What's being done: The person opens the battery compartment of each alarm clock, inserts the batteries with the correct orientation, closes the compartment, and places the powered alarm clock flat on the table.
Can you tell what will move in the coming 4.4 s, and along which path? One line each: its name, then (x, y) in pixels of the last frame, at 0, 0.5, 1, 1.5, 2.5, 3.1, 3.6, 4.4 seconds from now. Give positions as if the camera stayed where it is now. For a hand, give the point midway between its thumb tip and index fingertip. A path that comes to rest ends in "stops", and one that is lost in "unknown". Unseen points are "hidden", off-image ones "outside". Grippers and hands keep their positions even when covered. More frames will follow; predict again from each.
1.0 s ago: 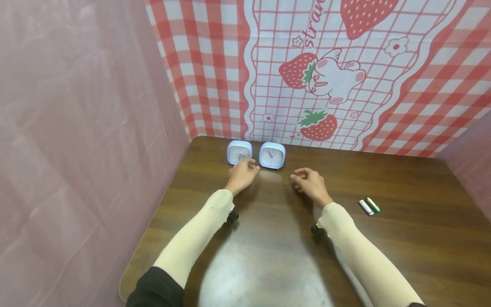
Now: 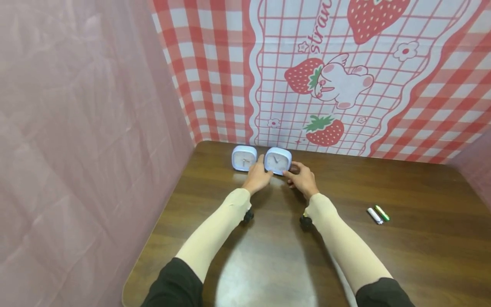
light blue square alarm clock: (278, 161) (280, 167) (279, 172) (283, 181) (293, 195) (295, 206) (295, 210) (296, 210)
left hand: (271, 161) (274, 161) (274, 163) (279, 171) (289, 185) (291, 196) (292, 200) (290, 202)
right hand: (291, 166) (293, 170) (294, 175) (299, 183) (308, 198) (310, 207) (311, 211) (313, 213)

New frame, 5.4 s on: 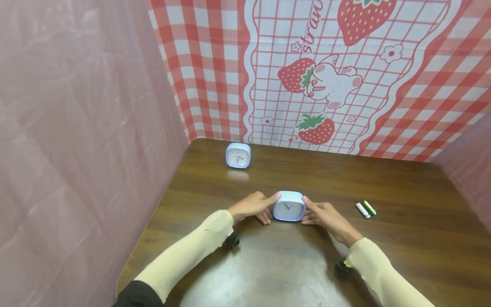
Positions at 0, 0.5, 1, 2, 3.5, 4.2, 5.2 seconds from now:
light blue square alarm clock: (289, 206) (289, 208) (287, 217) (285, 220) (287, 219) stops
light blue battery cover: hidden hidden (287, 204) (286, 208) (294, 209) (299, 213) (299, 219)
left hand: (281, 205) (282, 208) (280, 215) (285, 217) stops
right hand: (307, 204) (307, 207) (299, 216) (297, 220) (301, 214) stops

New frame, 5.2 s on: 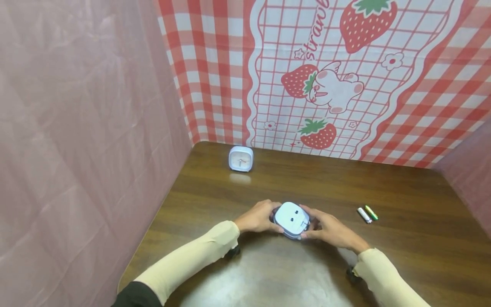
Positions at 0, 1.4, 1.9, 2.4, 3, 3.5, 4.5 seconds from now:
light blue battery cover: (301, 222) (293, 232) (292, 233) (290, 231) (288, 231) (289, 229) (298, 225)
right hand: (304, 219) (303, 227) (298, 231) (296, 234) (298, 233) (296, 229) (305, 221)

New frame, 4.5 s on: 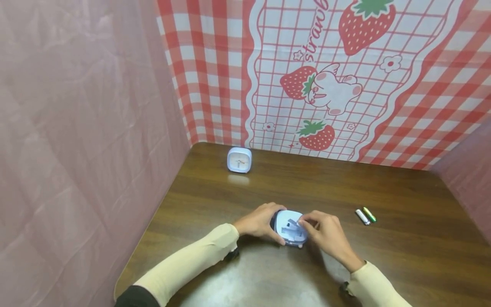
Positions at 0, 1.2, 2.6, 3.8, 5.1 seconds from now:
light blue battery cover: (297, 227) (308, 225) (320, 231) (329, 241) (333, 243)
right hand: (304, 222) (315, 220) (326, 224) (335, 234) (340, 238)

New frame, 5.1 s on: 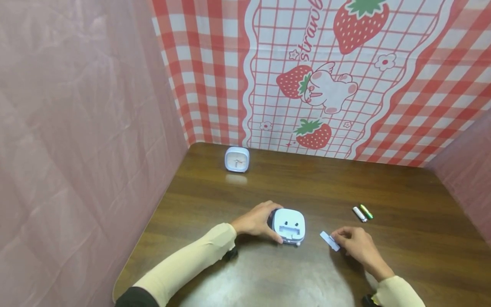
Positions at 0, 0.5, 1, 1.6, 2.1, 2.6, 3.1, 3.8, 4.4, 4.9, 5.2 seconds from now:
right hand: (337, 235) (338, 236) (340, 234) (344, 223) (355, 219) (364, 211) (374, 209) (378, 212) (376, 215) (378, 214) (380, 211)

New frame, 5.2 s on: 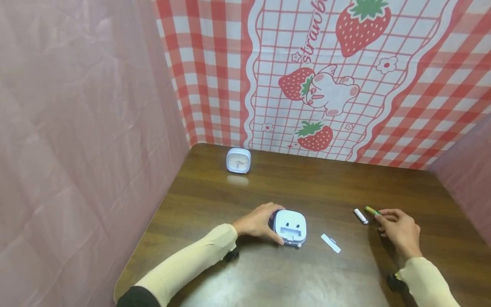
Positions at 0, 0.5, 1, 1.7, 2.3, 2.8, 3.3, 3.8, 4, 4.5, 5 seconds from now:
green and yellow battery: (373, 211) (374, 211) (373, 208) (376, 207) (375, 206) (378, 208) (373, 209) (367, 209) (357, 210) (354, 212) (351, 216)
right hand: (381, 213) (382, 212) (379, 210) (381, 208) (375, 206) (377, 208) (374, 206) (368, 209) (363, 213) (362, 213) (359, 214)

